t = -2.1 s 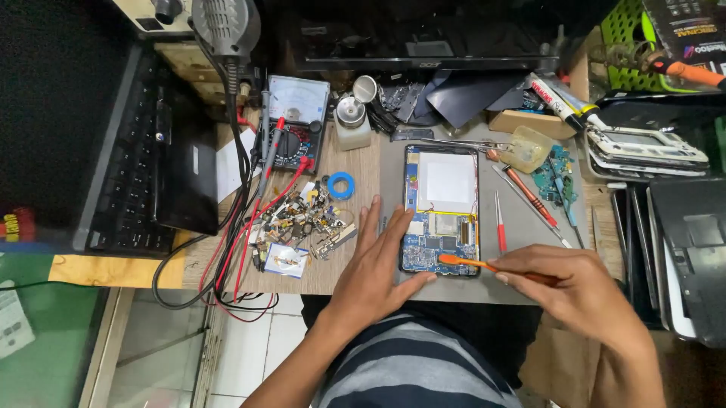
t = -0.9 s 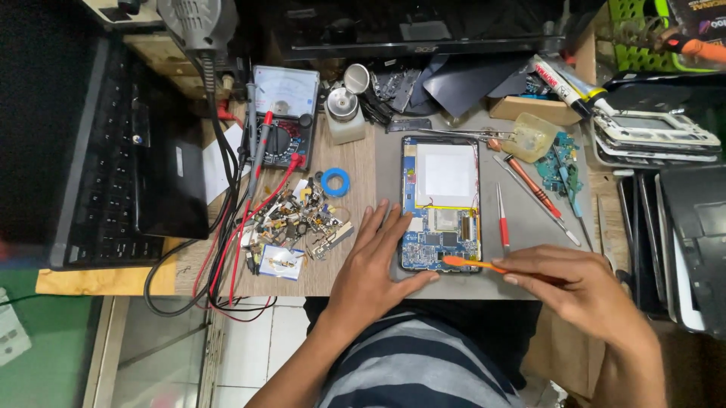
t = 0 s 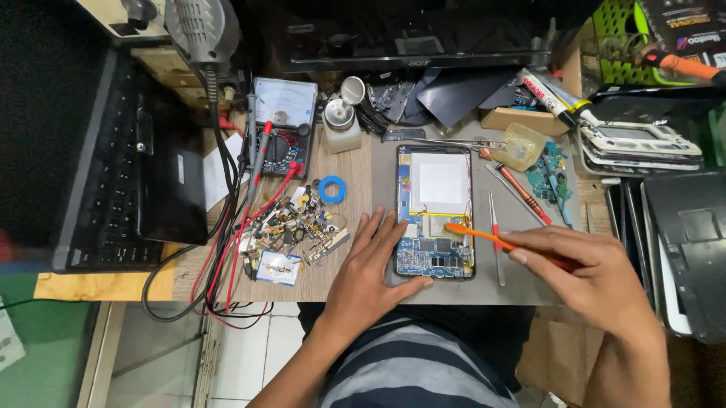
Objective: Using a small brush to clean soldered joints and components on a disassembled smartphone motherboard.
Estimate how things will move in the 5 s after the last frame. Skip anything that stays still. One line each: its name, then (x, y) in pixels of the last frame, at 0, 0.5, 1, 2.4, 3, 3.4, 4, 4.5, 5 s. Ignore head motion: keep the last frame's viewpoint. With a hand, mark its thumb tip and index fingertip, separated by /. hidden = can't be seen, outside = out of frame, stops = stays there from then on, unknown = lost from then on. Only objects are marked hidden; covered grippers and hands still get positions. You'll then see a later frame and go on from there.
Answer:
orange toothbrush: (508, 243) (395, 103) (384, 110) (498, 269) (502, 265) (495, 271) (492, 266) (503, 266) (503, 268)
right hand: (516, 259)/(505, 239) (393, 110)/(385, 96) (378, 117)/(376, 107) (509, 280)/(491, 268) (509, 283)/(496, 260) (499, 285)/(484, 268) (496, 278)/(480, 259) (510, 282)/(497, 259) (510, 282)/(495, 267)

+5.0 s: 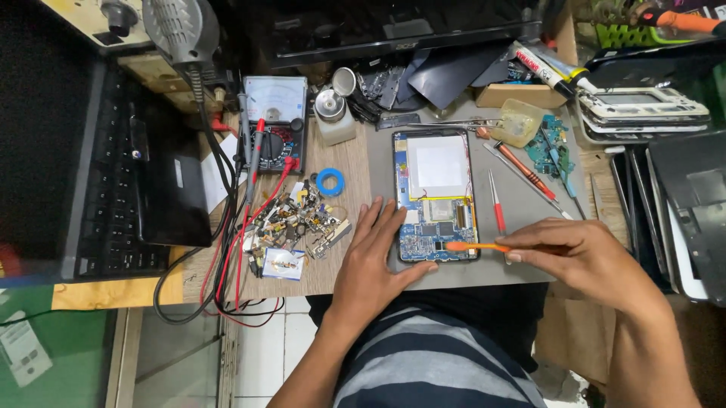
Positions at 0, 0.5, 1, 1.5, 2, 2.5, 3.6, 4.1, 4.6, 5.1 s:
orange toothbrush: (506, 247) (522, 242) (517, 250) (517, 249) (520, 242) (503, 246) (496, 247) (500, 244) stops
right hand: (515, 260)/(498, 247) (533, 256)/(518, 238) (521, 261)/(503, 247) (519, 260)/(505, 248) (527, 255)/(513, 239) (509, 257)/(495, 243) (497, 257)/(482, 245) (504, 256)/(490, 240) (499, 258)/(485, 244) (509, 258)/(494, 242)

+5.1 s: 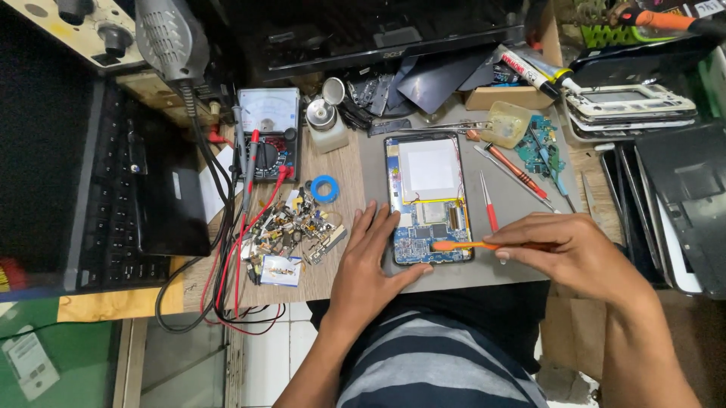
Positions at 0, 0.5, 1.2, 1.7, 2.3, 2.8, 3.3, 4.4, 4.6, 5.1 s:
orange toothbrush: (495, 246) (505, 249) (512, 248) (511, 250) (505, 246) (497, 241) (486, 243) (497, 248) stops
right hand: (501, 258)/(486, 242) (508, 261)/(493, 248) (520, 260)/(508, 247) (516, 262)/(504, 249) (511, 258)/(497, 245) (504, 254)/(492, 239) (486, 254)/(474, 241) (500, 258)/(483, 246) (498, 265)/(480, 251) (501, 260)/(484, 248)

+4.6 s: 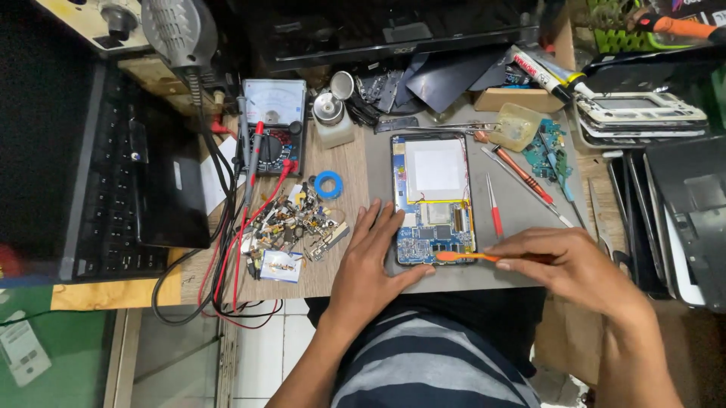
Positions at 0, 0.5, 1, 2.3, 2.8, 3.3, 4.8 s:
left hand: (431, 271)/(402, 213) (430, 271)/(402, 212) (430, 272)/(402, 213) (431, 271)/(402, 213) (431, 271)/(403, 212) (432, 271)/(405, 213) (356, 232)/(337, 197)

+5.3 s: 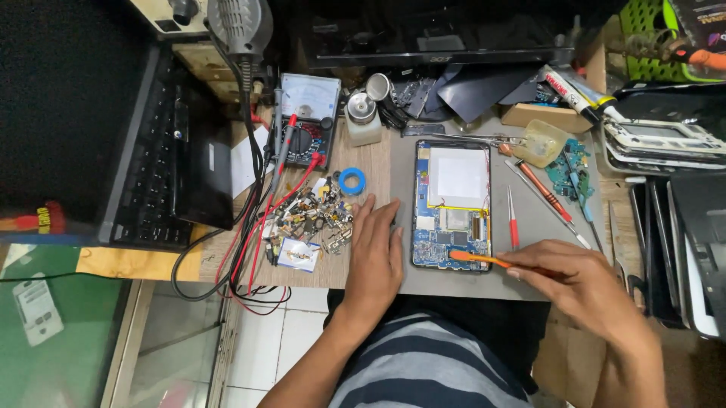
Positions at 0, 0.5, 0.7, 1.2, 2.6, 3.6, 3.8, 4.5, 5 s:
small black plastic strip: (394, 219) (394, 223) (394, 225) hidden hidden (407, 233) (405, 232) hidden hidden
left hand: (397, 231)/(399, 205) (392, 234)/(400, 207) (396, 238)/(404, 205) (414, 251)/(412, 213) (414, 235)/(409, 210) (409, 242)/(417, 229) (409, 243)/(413, 224) (402, 243)/(409, 221) (410, 239)/(412, 223)
right hand: (514, 278)/(497, 258) (513, 280)/(496, 260) (529, 283)/(513, 261) (523, 282)/(508, 260) (527, 283)/(510, 262) stops

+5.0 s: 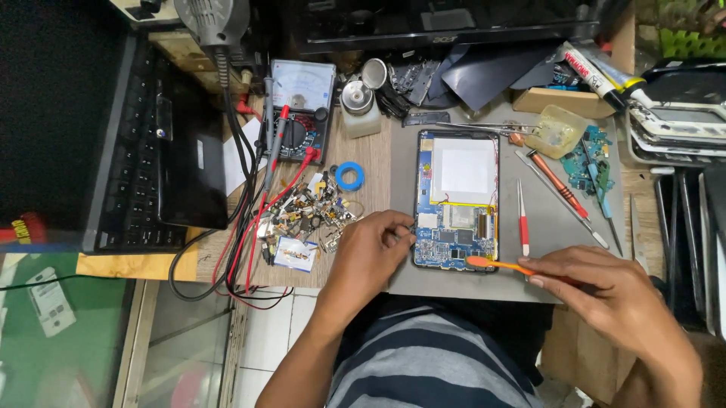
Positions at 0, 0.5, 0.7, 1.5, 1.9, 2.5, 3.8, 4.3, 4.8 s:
left hand: (413, 239)/(415, 222) (412, 239)/(414, 235) (408, 245)/(410, 238) (417, 256)/(411, 234) (405, 255)/(406, 243) (401, 244)/(402, 237) (415, 242)/(418, 230) (410, 234)/(414, 224) (402, 227)/(410, 221)

